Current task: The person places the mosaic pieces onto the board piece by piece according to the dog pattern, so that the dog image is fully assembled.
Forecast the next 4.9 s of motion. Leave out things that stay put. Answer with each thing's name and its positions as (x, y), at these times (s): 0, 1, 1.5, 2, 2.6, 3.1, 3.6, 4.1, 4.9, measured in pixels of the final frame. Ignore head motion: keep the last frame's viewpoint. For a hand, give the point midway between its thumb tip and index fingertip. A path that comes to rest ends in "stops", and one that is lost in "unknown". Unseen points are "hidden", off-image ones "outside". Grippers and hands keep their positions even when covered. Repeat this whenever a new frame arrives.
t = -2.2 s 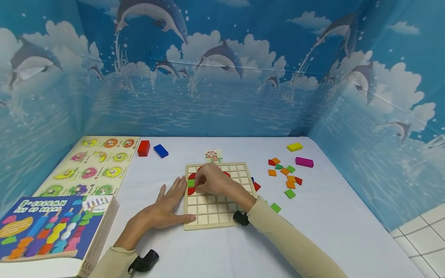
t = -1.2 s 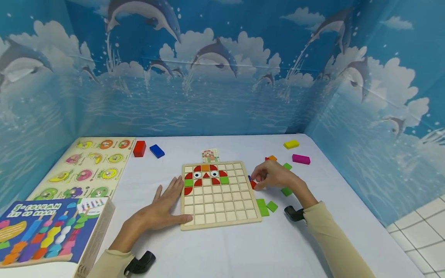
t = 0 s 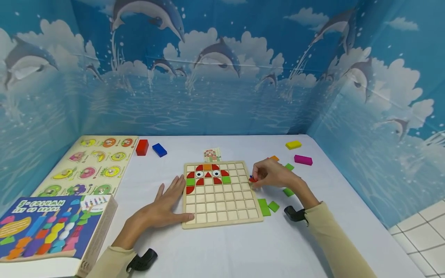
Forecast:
red quarter-circle tile: (253, 180) (206, 189) (199, 188) stops
orange square tile: (283, 169) (283, 169) (283, 169) (283, 169) (283, 169) (283, 169) hidden hidden (270, 172)
right hand: (261, 184) (213, 187) (206, 186) (207, 186) (207, 186) (235, 177) (275, 170) (282, 170) (277, 174)

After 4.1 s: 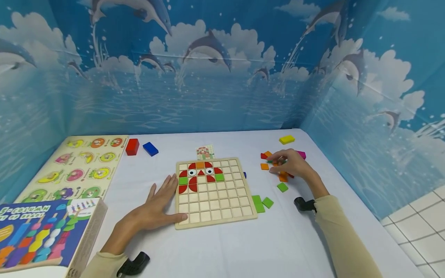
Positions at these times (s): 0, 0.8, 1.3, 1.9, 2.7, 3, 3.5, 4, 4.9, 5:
orange square tile: hidden (264, 169) (256, 170) (207, 185) (201, 187) stops
right hand: (276, 166) (271, 170) (264, 166) (215, 181) (210, 185) (211, 181) (208, 174) (210, 172) (273, 168) (276, 167)

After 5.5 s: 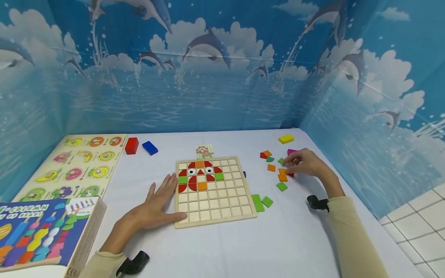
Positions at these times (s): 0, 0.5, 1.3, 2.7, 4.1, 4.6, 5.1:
red quarter-circle tile: (291, 175) (291, 171) (251, 168) (210, 185) stops
red quarter-circle tile: (263, 156) (263, 156) (263, 156) (263, 156) (262, 155) (260, 158) (256, 162)
right hand: (290, 168) (297, 174) (258, 169) (218, 185) (267, 155) (265, 160) (263, 164)

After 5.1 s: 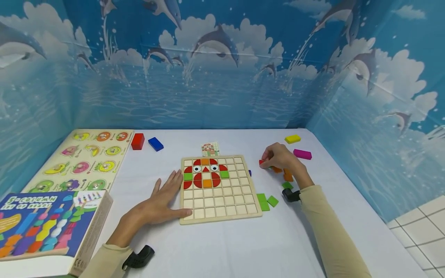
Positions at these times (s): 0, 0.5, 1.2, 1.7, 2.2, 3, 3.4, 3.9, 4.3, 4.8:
red quarter-circle tile: (262, 161) (261, 164) (242, 172) (231, 182) (227, 181) stops
right hand: (269, 164) (267, 166) (249, 172) (235, 179) (234, 181) (235, 183) (233, 176) (233, 176) (233, 176) (249, 167)

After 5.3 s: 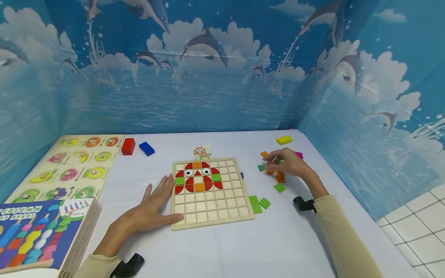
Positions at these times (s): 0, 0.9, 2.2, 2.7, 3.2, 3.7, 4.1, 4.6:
light green square tile: (254, 200) (254, 200) (228, 193) (200, 197) stops
right hand: (271, 166) (266, 179) (232, 190) (206, 195) (207, 196) (207, 197) (207, 198) (235, 168)

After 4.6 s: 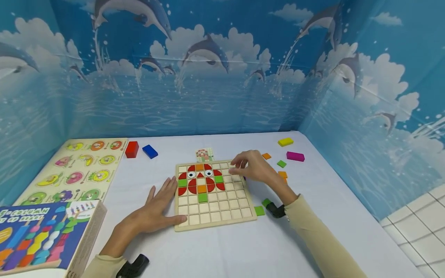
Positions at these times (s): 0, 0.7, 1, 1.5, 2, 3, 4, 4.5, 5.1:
orange square tile: (266, 156) (266, 160) (266, 165) (268, 169) (267, 167) (212, 196) stops
right hand: (237, 170) (271, 161) (272, 164) (275, 167) (272, 164) (216, 193) (220, 191) (267, 172) (281, 177)

